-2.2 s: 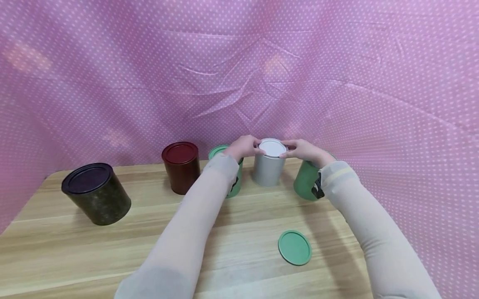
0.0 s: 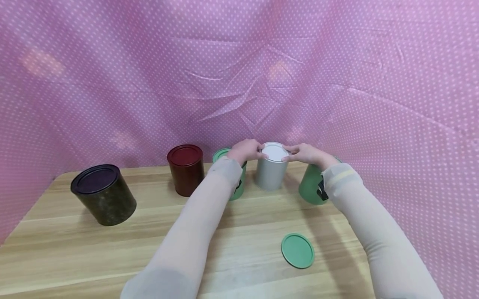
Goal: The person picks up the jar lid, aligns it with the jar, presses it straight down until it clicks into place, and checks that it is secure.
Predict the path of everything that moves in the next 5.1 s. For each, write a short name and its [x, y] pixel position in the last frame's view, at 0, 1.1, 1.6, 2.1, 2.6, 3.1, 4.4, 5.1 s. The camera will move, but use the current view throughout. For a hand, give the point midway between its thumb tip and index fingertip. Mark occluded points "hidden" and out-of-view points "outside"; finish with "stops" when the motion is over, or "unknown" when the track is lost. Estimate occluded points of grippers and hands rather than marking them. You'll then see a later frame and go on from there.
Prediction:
left hand: [263, 152] [265, 154] [263, 153] [264, 150] [270, 157] [277, 183] [283, 244] [284, 250]
right hand: [278, 152] [280, 154] [278, 154] [280, 152] [286, 159] [297, 183] [299, 249] [298, 254]

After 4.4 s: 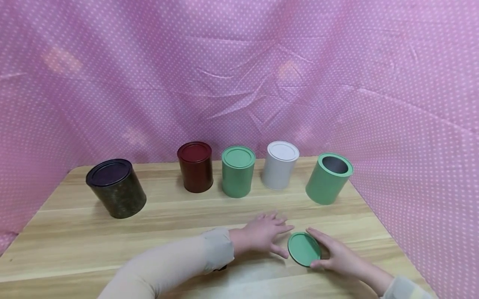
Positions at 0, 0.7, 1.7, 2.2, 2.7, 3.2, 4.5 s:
green jar lid: [305, 249] [304, 249] [304, 247] [303, 247] [301, 243] [303, 236] [316, 193]
left hand: [288, 241] [289, 247] [291, 246] [291, 246] [290, 242] [290, 238] [303, 189]
right hand: [304, 246] [303, 252] [305, 248] [304, 248] [304, 244] [305, 238] [320, 195]

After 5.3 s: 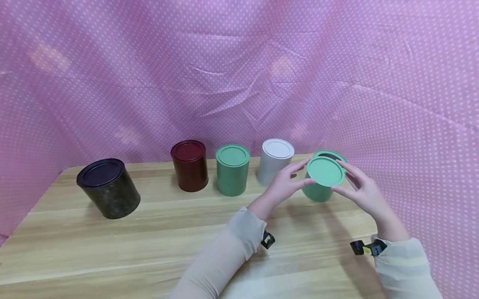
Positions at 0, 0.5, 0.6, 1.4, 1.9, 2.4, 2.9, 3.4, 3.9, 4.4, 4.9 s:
green jar lid: [326, 171] [333, 164] [334, 163] [332, 158] [333, 157] [331, 157] [330, 160] stops
left hand: [310, 168] [318, 161] [318, 160] [318, 155] [320, 155] [318, 154] [318, 158] [316, 158] [317, 159] stops
right hand: [331, 173] [338, 165] [339, 164] [338, 158] [339, 159] [335, 159] [336, 161] stops

